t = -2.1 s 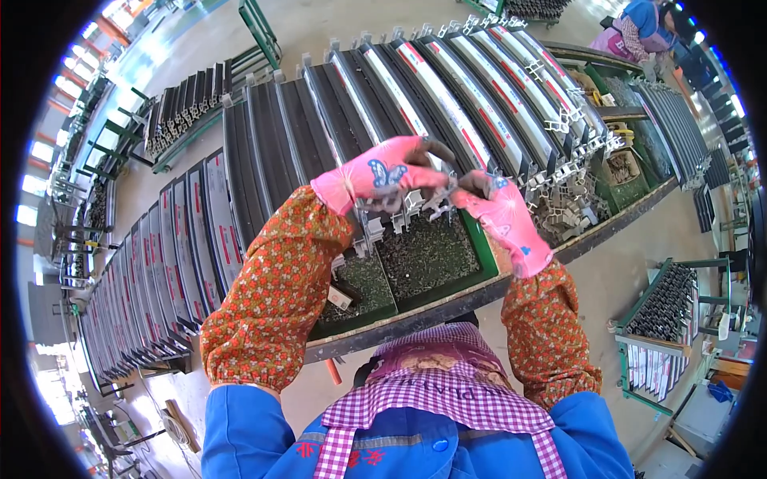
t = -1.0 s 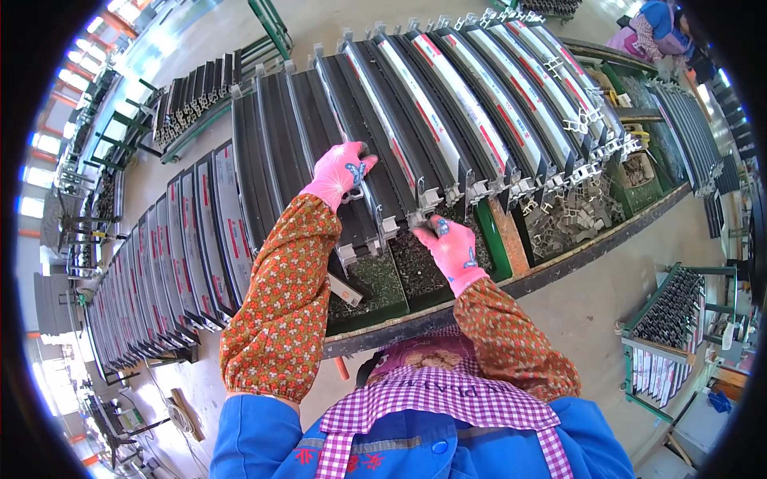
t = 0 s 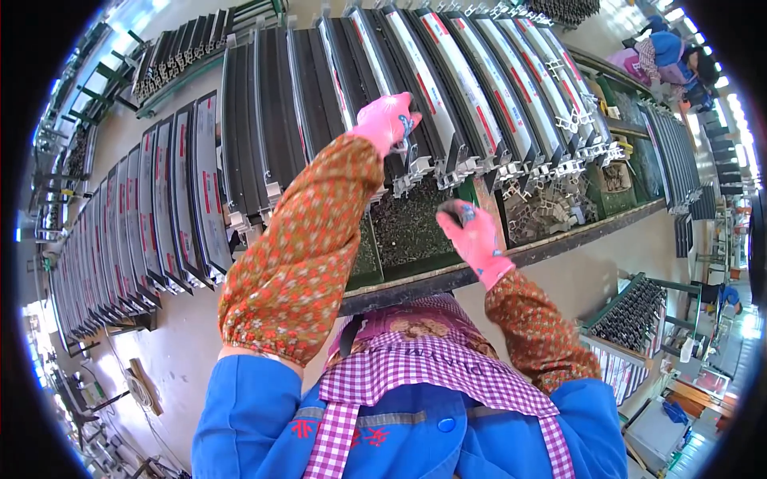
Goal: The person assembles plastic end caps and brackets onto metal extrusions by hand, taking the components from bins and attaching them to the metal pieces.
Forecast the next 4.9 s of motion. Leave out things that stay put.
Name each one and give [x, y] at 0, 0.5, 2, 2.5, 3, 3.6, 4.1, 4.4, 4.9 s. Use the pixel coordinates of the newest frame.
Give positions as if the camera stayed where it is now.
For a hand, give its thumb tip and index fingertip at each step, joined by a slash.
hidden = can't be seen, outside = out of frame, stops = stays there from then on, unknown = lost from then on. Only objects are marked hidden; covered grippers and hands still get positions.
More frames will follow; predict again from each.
silver corner bracket: hidden [428, 239] [442, 181] hidden hidden hidden hidden hidden hidden
silver corner bracket: hidden hidden hidden hidden [412, 113] [455, 125] [479, 189] [535, 132] [545, 138]
silver corner bracket: hidden hidden hidden hidden [569, 123] [569, 123] [569, 123] [569, 123] [548, 122]
left hand: [422, 118]/[405, 107] [435, 251]/[431, 240] [432, 199]/[433, 195] [417, 216]/[415, 217] [407, 105]/[415, 113] [444, 126]/[443, 130] [473, 185]/[476, 190] [543, 157]/[545, 132] [552, 152]/[557, 133]
right hand: [444, 222]/[444, 215] [444, 249]/[439, 257] [459, 177]/[468, 180] [458, 177]/[469, 186] [440, 211]/[442, 197] [483, 167]/[472, 172] [507, 185]/[495, 181] [596, 147]/[597, 147] [583, 123]/[587, 123]

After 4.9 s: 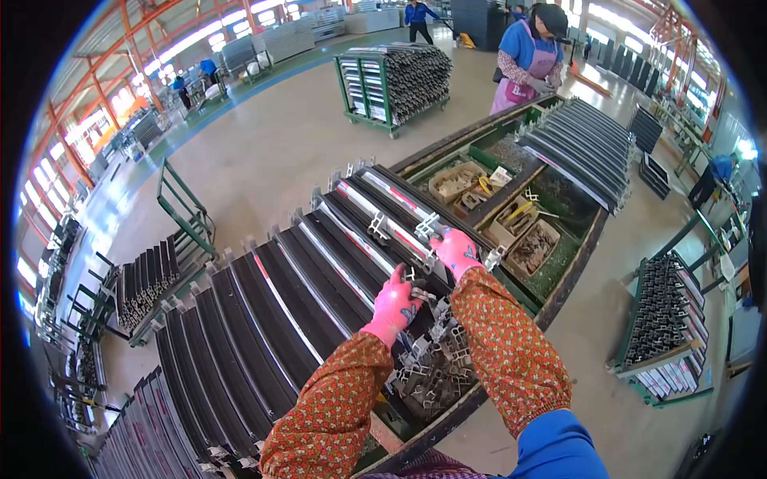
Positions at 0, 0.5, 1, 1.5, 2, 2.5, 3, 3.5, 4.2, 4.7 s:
silver corner bracket: [417, 292] [364, 293] [284, 370] [234, 404] [235, 395] [215, 391] [204, 445] [227, 409] [232, 412] [218, 418]
silver corner bracket: [410, 275] [339, 278] [300, 395] [234, 429] [229, 421] [223, 414] [225, 465] [250, 450] [260, 437] [248, 433]
silver corner bracket: [428, 226] [446, 220] [280, 385] [275, 465] [266, 457] [246, 464] hidden hidden hidden hidden
long dark metal extrusion: [183, 389] [183, 389] [183, 389] [183, 389] [183, 389] [183, 389] [183, 389] [175, 397] [153, 422] [153, 422]
long dark metal extrusion: [207, 383] [207, 383] [207, 383] [207, 383] [207, 383] [207, 383] [207, 383] [207, 383] [200, 375] [188, 383]
left hand: [432, 300]/[428, 277] [350, 283]/[353, 270] [298, 378]/[304, 375] [240, 416]/[242, 405] [239, 402]/[236, 392] [224, 401]/[226, 397] [214, 456]/[211, 435] [223, 414]/[220, 398] [227, 416]/[225, 399] [211, 418]/[214, 407]
right hand: [447, 244]/[454, 237] [455, 211]/[454, 206] [319, 352]/[312, 331] [306, 447]/[312, 446] [292, 454]/[298, 456] [269, 463]/[276, 446] [232, 461]/[238, 461] [248, 453]/[261, 458] [254, 439]/[268, 438] [248, 436]/[252, 432]

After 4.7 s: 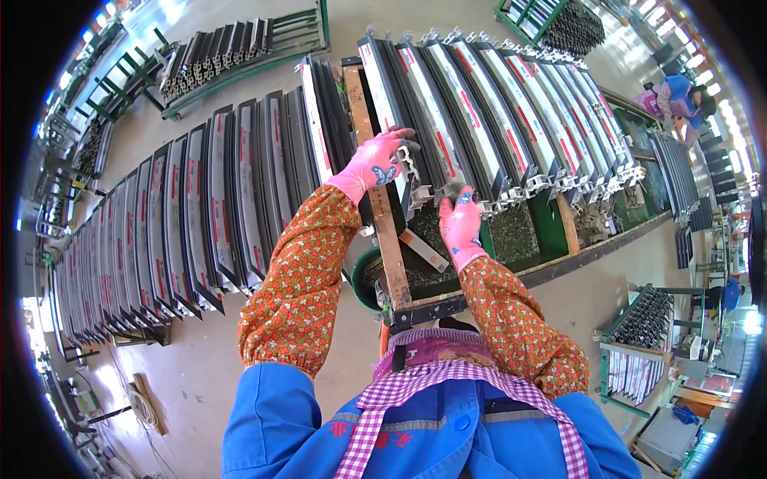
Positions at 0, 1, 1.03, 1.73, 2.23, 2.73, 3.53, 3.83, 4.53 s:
silver corner bracket: [407, 163] [511, 252] [513, 252] [507, 265] [507, 266] [513, 263] [539, 275] [542, 276] [525, 282]
long dark metal extrusion: [324, 120] [324, 120] [324, 120] [327, 133] [342, 125] [346, 131] [377, 126] [363, 142] [379, 139]
long dark metal extrusion: [386, 108] [394, 107] [398, 109] [408, 117] stops
left hand: [394, 160]/[416, 147] [428, 151]/[392, 115] [434, 148]/[394, 111] [333, 140]/[309, 134] [344, 133]/[318, 121] [340, 150]/[321, 135] [370, 133]/[345, 125] [339, 127]/[326, 134] [371, 118]/[347, 108]
right hand: [448, 195]/[453, 193] [520, 258]/[518, 256] [523, 259]/[520, 257] [516, 272]/[516, 268] [517, 272]/[516, 270] [522, 271]/[519, 266] [547, 282]/[544, 280] [550, 283]/[546, 280] [535, 288]/[533, 279]

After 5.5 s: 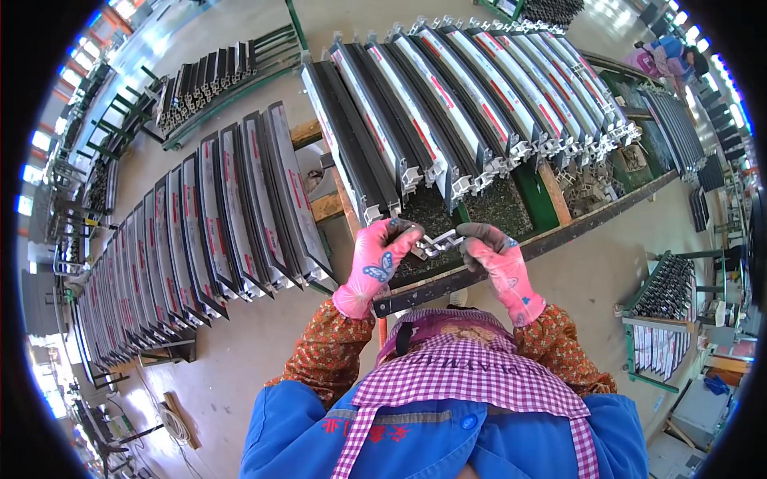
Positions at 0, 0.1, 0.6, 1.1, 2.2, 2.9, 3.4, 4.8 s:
silver corner bracket: [439, 244] [439, 245] [443, 243] [408, 221] [388, 202] hidden hidden hidden
silver corner bracket: hidden hidden hidden hidden hidden [574, 70] [574, 70] [583, 84]
long dark metal extrusion: [348, 138] [348, 138] [348, 138] [344, 139] [325, 133] [346, 113] [336, 123] [336, 123]
left hand: [415, 234]/[416, 232] [418, 232]/[418, 234] [438, 252]/[435, 253] [355, 149]/[325, 131] [337, 149]/[323, 153] [348, 90]/[319, 83] [595, 114]/[582, 99] [582, 83]/[577, 79]
right hand: [471, 240]/[463, 232] [468, 245]/[464, 236] [436, 274]/[440, 246] [404, 231]/[409, 221] [382, 222]/[400, 226] [580, 271]/[577, 277] [641, 188]/[642, 189] [601, 100]/[601, 90]

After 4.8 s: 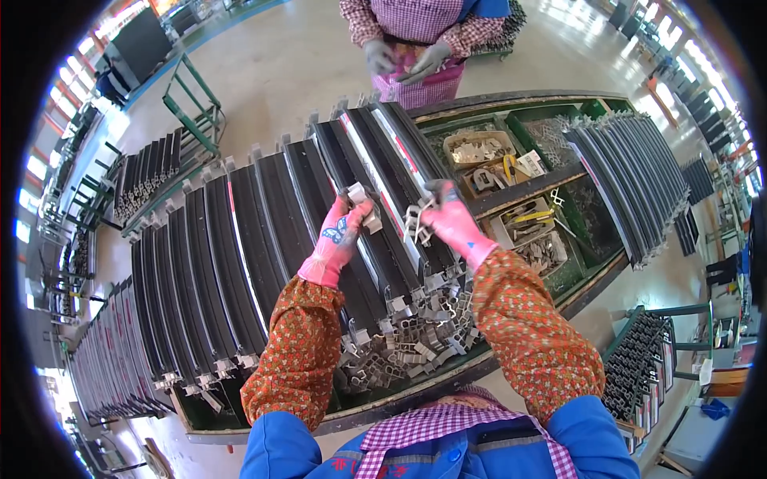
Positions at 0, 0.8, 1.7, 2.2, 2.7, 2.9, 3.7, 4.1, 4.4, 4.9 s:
silver corner bracket: [364, 207] [386, 352] hidden hidden hidden hidden hidden hidden hidden hidden
silver corner bracket: [417, 223] [488, 298] hidden hidden hidden hidden hidden hidden hidden hidden
left hand: [367, 204]/[368, 194] [387, 348]/[387, 338] [536, 297]/[526, 290] [530, 353]/[532, 333] outside outside outside outside outside/[191, 478] [146, 448]/[156, 443]
right hand: [423, 212]/[432, 187] [499, 275]/[484, 275] [587, 227]/[586, 224] [544, 297]/[533, 293] [426, 475]/[423, 471] outside outside [206, 462]/[210, 461] [212, 395]/[212, 399] [225, 386]/[224, 390]

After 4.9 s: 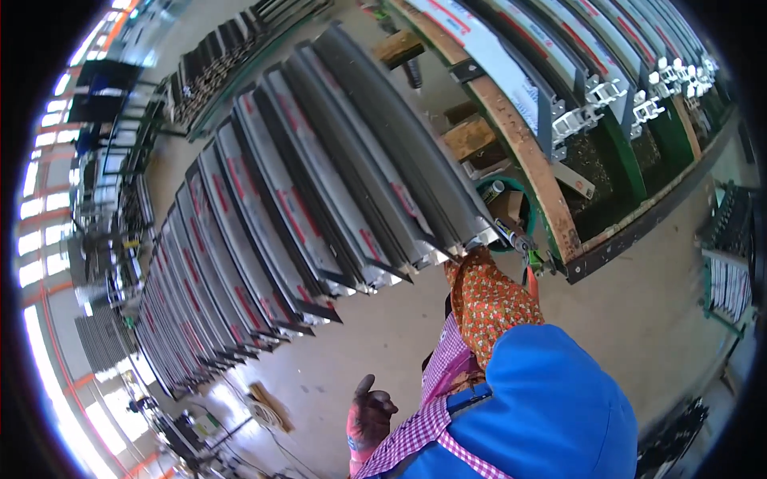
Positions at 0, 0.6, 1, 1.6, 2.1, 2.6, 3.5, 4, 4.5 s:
short black profile block: hidden [473, 298] [477, 315] [520, 255] [496, 247] [497, 215] [501, 258] [452, 207] [489, 250]
left hand: [353, 405]/[369, 379] [417, 178]/[413, 118] [430, 152]/[434, 99] [447, 142]/[448, 85] [445, 154]/[447, 93] [445, 149]/[442, 87] [405, 188]/[433, 116] [409, 172]/[430, 98] [405, 178]/[430, 100]
right hand: [440, 236]/[435, 244] [467, 319]/[478, 294] [471, 334]/[484, 305] [509, 273]/[533, 261] [486, 262]/[514, 252] [484, 237]/[513, 232] [488, 274]/[514, 270] [434, 242]/[465, 229] [493, 258]/[496, 255]

